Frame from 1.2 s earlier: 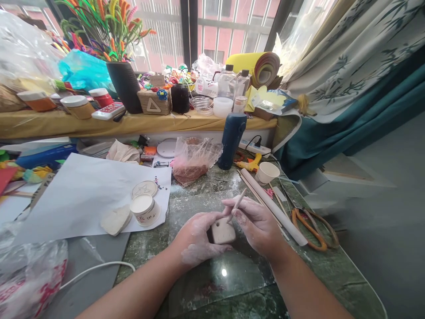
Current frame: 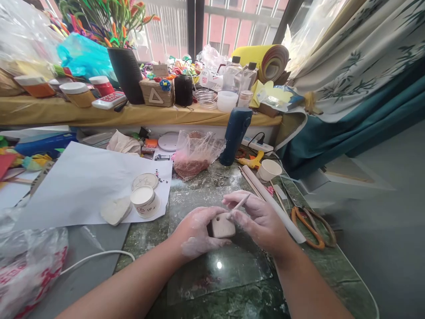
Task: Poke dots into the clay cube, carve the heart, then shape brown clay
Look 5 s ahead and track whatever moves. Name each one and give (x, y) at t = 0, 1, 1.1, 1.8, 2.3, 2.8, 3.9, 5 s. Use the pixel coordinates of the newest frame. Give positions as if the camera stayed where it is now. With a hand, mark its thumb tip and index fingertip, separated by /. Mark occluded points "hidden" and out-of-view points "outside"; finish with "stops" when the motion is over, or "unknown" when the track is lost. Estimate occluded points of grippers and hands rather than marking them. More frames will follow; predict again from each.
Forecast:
thin clay sculpting stick: (238, 206) (236, 209) (236, 208) (251, 194) (247, 193) (235, 209) (224, 210) (226, 217)
left hand: (229, 245)/(228, 213) (228, 246)/(229, 214) (229, 246)/(228, 213) (228, 245)/(228, 214) (218, 252)/(227, 208) (224, 247)/(233, 209) (224, 244)/(224, 224) (225, 245)/(229, 221)
right hand: (232, 213)/(225, 206) (226, 218)/(228, 219) (227, 217)/(227, 216) (254, 186)/(250, 192) (248, 189)/(244, 191) (225, 218)/(216, 211) (222, 220)/(206, 213) (219, 225)/(218, 228)

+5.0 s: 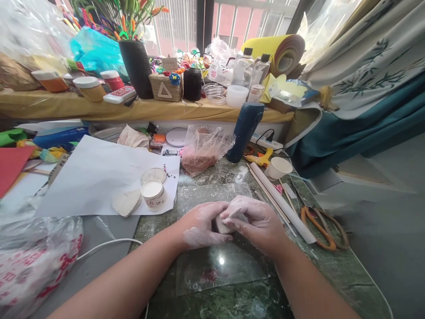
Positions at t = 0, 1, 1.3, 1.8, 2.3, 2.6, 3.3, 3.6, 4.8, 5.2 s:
thin clay sculpting stick: (235, 214) (240, 216) (255, 198) (248, 201) (249, 207) (247, 209) (240, 212) (242, 214) (245, 215) (250, 204)
left hand: (232, 242)/(236, 218) (231, 240)/(233, 223) (229, 243)/(236, 209) (226, 239)/(236, 210) stops
right hand: (228, 221)/(227, 224) (223, 224)/(226, 227) (243, 208)/(239, 198) (240, 212)/(234, 202) (233, 216)/(239, 218) (244, 219)/(233, 213) (244, 216)/(230, 206) (244, 220)/(232, 213) (234, 222)/(235, 223) (245, 210)/(235, 201)

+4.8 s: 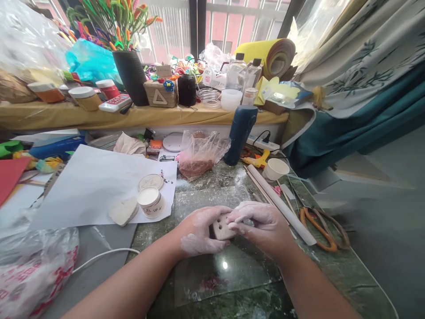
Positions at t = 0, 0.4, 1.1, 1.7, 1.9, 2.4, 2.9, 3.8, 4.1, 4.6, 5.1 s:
thin clay sculpting stick: (242, 221) (247, 208) (238, 217) (233, 227) (232, 228) (231, 235) (234, 230) (254, 226) (255, 211) (250, 221) (246, 221)
left hand: (226, 245)/(235, 218) (229, 251)/(233, 217) (231, 247)/(242, 221) (232, 247)/(233, 228) (230, 244)/(234, 225) (233, 245)/(236, 222) (232, 244)/(233, 229) (234, 248)/(236, 218) (230, 246)/(234, 214) stops
right hand: (231, 228)/(232, 229) (242, 215)/(232, 207) (234, 227)/(217, 226) (232, 239)/(218, 233) (229, 236)/(216, 240) (226, 242)/(218, 242) (224, 240)/(221, 240) (236, 234)/(232, 230) (246, 222)/(241, 218) (235, 231)/(238, 233) (239, 232)/(232, 233)

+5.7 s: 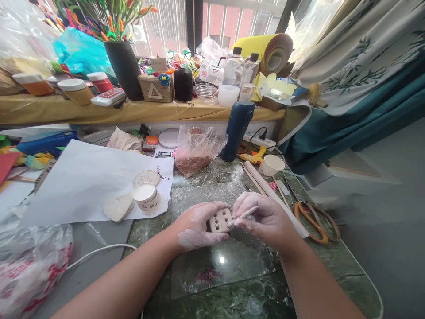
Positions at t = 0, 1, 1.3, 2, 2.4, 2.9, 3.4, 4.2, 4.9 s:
pale clay cube: (220, 221) (221, 221) (220, 221) (216, 215) (213, 211) (211, 212) (210, 214) (200, 206) (190, 205)
thin clay sculpting stick: (244, 214) (244, 221) (243, 218) (235, 205) (232, 206) (230, 206) (238, 195) (216, 198) hidden
left hand: (226, 240)/(230, 209) (227, 240)/(230, 208) (226, 240)/(231, 210) (224, 228)/(225, 200) (224, 221)/(222, 199) (222, 217)/(220, 200) (224, 230)/(221, 205) (219, 215)/(205, 191) (171, 180)/(191, 188)
right hand: (238, 224)/(235, 218) (232, 230)/(236, 228) (237, 228)/(226, 224) (232, 221)/(237, 220) (223, 219)/(234, 218) (220, 217)/(234, 220) (230, 203)/(231, 207) (214, 204)/(203, 207) (210, 208)/(209, 186)

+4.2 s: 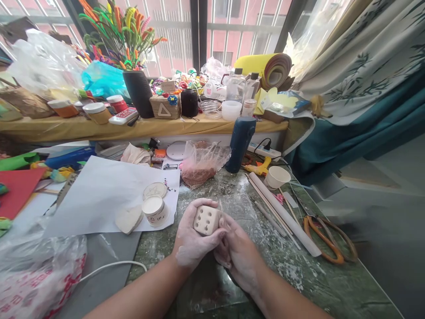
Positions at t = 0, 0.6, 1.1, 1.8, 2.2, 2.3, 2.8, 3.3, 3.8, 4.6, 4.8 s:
pale clay cube: (207, 221) (197, 218) (213, 213) (199, 214) (209, 221) (204, 220) (221, 215) (219, 222) (217, 225) (208, 213) (206, 218)
thin clay sculpting stick: (222, 213) hidden hidden (229, 221) (239, 210) (249, 209) (257, 210) stops
left hand: (225, 231)/(211, 205) (179, 193)/(197, 202) (195, 212)/(203, 196) (194, 202)/(204, 202) (206, 215)/(209, 206) (196, 205)/(208, 206) (218, 203)/(222, 205) (211, 203)/(216, 203) (211, 204)/(216, 200) (200, 205)/(211, 206) (196, 206)/(214, 215)
right hand: (220, 219)/(209, 221) (216, 223)/(215, 200) (219, 198)/(216, 195) (218, 243)/(223, 218) (249, 228)/(240, 212) (248, 225)/(242, 209) (233, 213)/(228, 193) (228, 216)/(221, 202) (226, 209)/(214, 198) (235, 224)/(224, 199) (203, 251)/(222, 201)

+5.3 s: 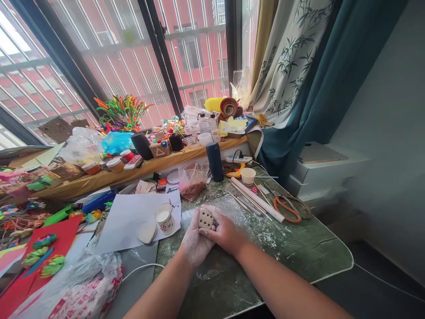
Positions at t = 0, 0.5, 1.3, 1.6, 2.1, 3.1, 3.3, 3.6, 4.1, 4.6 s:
pale clay cube: (207, 220) (209, 222) (206, 223) (204, 222) (202, 220) (212, 220) (211, 222) (211, 222) (220, 226) hidden
left hand: (200, 209)/(211, 213) (201, 212)/(214, 213) (196, 207)/(205, 206) (194, 203)/(207, 200) (197, 206)/(208, 202) (220, 230)/(213, 209) (219, 233)/(213, 211) (218, 233)/(215, 211) (230, 239)/(222, 214) (227, 224)/(226, 223)
right hand: (200, 233)/(202, 207) (203, 231)/(202, 207) (212, 212)/(212, 199) (211, 204)/(209, 198) (204, 209)/(206, 201) (219, 209)/(211, 205) (217, 211)/(211, 205) (208, 221)/(208, 205) (226, 209)/(222, 200) (226, 208)/(221, 204)

